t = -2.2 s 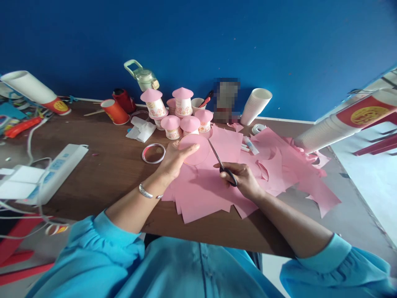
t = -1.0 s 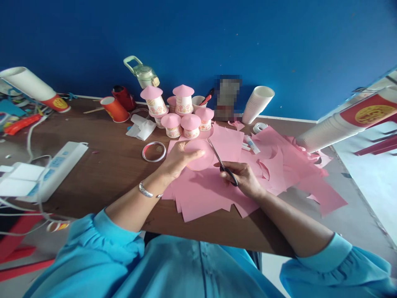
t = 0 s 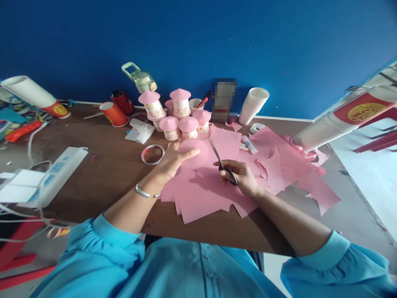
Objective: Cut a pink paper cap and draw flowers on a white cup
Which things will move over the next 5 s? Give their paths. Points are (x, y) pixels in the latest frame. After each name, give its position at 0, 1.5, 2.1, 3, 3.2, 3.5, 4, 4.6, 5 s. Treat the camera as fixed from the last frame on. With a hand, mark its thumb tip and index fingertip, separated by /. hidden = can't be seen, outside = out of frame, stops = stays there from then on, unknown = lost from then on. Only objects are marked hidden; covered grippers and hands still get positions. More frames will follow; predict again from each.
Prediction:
black-handled scissors: (221, 163) (233, 156) (234, 156) (235, 157) stops
pink paper circle: (194, 153) (197, 151) (213, 153) (211, 167) (210, 167) (210, 163) (214, 161) stops
left hand: (201, 150)/(199, 147) (201, 149)/(199, 145) (202, 154)/(204, 140) (210, 166)/(207, 154) (210, 165)/(208, 155) (211, 166)/(208, 155) (212, 161)/(206, 151) (214, 164)/(207, 166) (215, 166)/(210, 165)
right hand: (218, 172)/(213, 167) (247, 162)/(242, 165) (217, 159)/(222, 162) (246, 159)/(240, 155) (247, 163)/(241, 152) (249, 163)/(241, 152) (229, 162)/(235, 151) (226, 165)/(234, 155) (225, 166)/(232, 156)

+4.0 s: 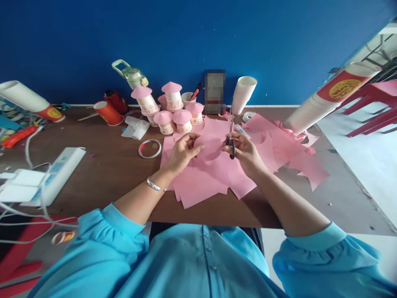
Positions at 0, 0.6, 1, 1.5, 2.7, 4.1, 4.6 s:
black-handled scissors: (231, 139) (231, 140) (229, 141) (232, 140) (232, 140) (227, 155) (226, 157)
pink paper circle: (208, 148) (211, 148) (210, 149) hidden (206, 147) hidden (200, 141)
left hand: (206, 148)/(200, 140) (208, 151)/(202, 154) (209, 152)/(205, 152) unknown
right hand: (221, 146)/(227, 137) (219, 149)/(226, 140) (217, 149)/(225, 142) (221, 147)/(226, 140) (220, 149)/(225, 140) (221, 165)/(217, 155) (221, 167)/(217, 158)

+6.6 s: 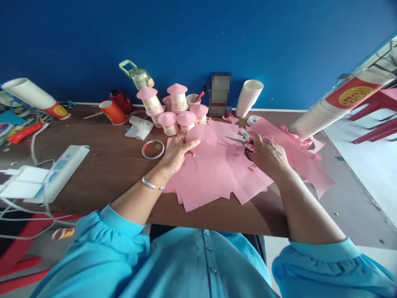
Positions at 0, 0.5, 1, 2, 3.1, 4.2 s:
black-handled scissors: (243, 144) (248, 147) (248, 151) (261, 156) stops
pink paper circle: (202, 140) (204, 142) (209, 144) (211, 166) stops
white and blue glue stick: (246, 134) (246, 134) (246, 134) (248, 134) (216, 152) (211, 144)
left hand: (202, 141)/(200, 141) (203, 143)/(202, 144) (207, 147)/(201, 151) (198, 150)/(200, 147) (211, 151)/(210, 151) (209, 146)/(207, 145)
right hand: (249, 150)/(249, 140) (253, 155)/(247, 138) (258, 154)/(249, 150) (245, 135)/(242, 134) (229, 114)/(223, 99) (213, 143)/(211, 140)

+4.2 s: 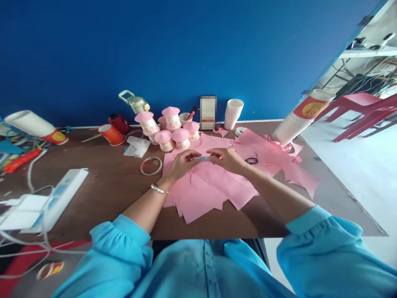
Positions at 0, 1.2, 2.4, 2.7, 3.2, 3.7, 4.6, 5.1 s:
white and blue glue stick: (204, 158) (216, 157) (210, 166) (210, 165) (209, 167) (219, 159) (209, 170) (206, 171)
left hand: (203, 159)/(201, 157) (201, 162)/(201, 148) (209, 169)/(207, 167) (209, 168)/(207, 167) (209, 169)/(207, 167) (211, 169)/(209, 158) (197, 179)/(202, 178) (196, 179)/(202, 179)
right hand: (206, 155)/(205, 153) (221, 157)/(217, 156) (217, 160)/(221, 172) (215, 163)/(216, 166) (214, 161)/(221, 171) (221, 159)/(221, 157) (203, 172)/(207, 173) (200, 176)/(203, 174)

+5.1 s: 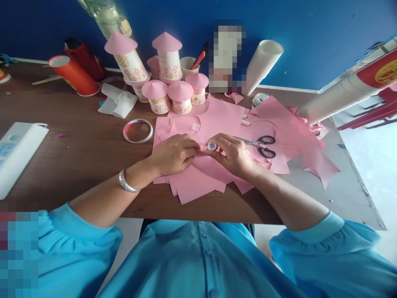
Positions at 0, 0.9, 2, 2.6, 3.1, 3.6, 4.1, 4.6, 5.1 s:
pink paper circle: (205, 156) (207, 157) (205, 156) (207, 157) (206, 156) (206, 156) (212, 153) (218, 156) (218, 156)
white and blue glue stick: (212, 147) (223, 147) (216, 145) (225, 147) (222, 147) (218, 148) (267, 117) (258, 124) (245, 121)
left hand: (195, 154)/(202, 154) (195, 153)/(201, 155) (194, 153)/(200, 155) (196, 153)/(201, 154) (196, 153)/(202, 153) (196, 153)/(201, 155) (197, 153)/(202, 153) (229, 141)/(230, 116) (231, 123)/(222, 125)
right hand: (203, 151)/(206, 149) (213, 150)/(216, 150) (207, 150)/(210, 149) (217, 148)/(219, 148) (210, 149)/(210, 147) (208, 150)/(210, 149) (261, 114)/(257, 116) (254, 124)/(240, 127) (232, 132)/(230, 126)

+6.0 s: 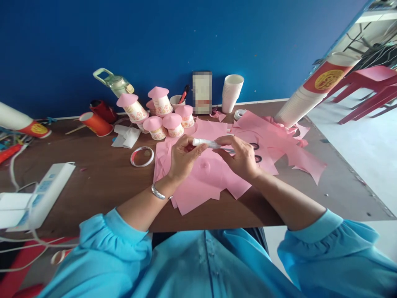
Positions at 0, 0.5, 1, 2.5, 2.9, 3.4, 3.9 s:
pink paper circle: (205, 166) (205, 166) (204, 163) (201, 151) (201, 151) (206, 158) (206, 159)
white and blue glue stick: (207, 143) (204, 146) (228, 140) stops
left hand: (209, 144)/(199, 150) (210, 147)/(197, 150) (200, 167)/(201, 153) (200, 142)/(195, 147) (202, 143)/(196, 149) (210, 151)/(204, 159) (210, 150)/(201, 160)
right hand: (213, 148)/(214, 146) (214, 151)/(217, 145) (230, 138)/(232, 136) (209, 152)/(215, 155) (206, 155)/(214, 158) (205, 154)/(214, 157) (206, 155)/(211, 148)

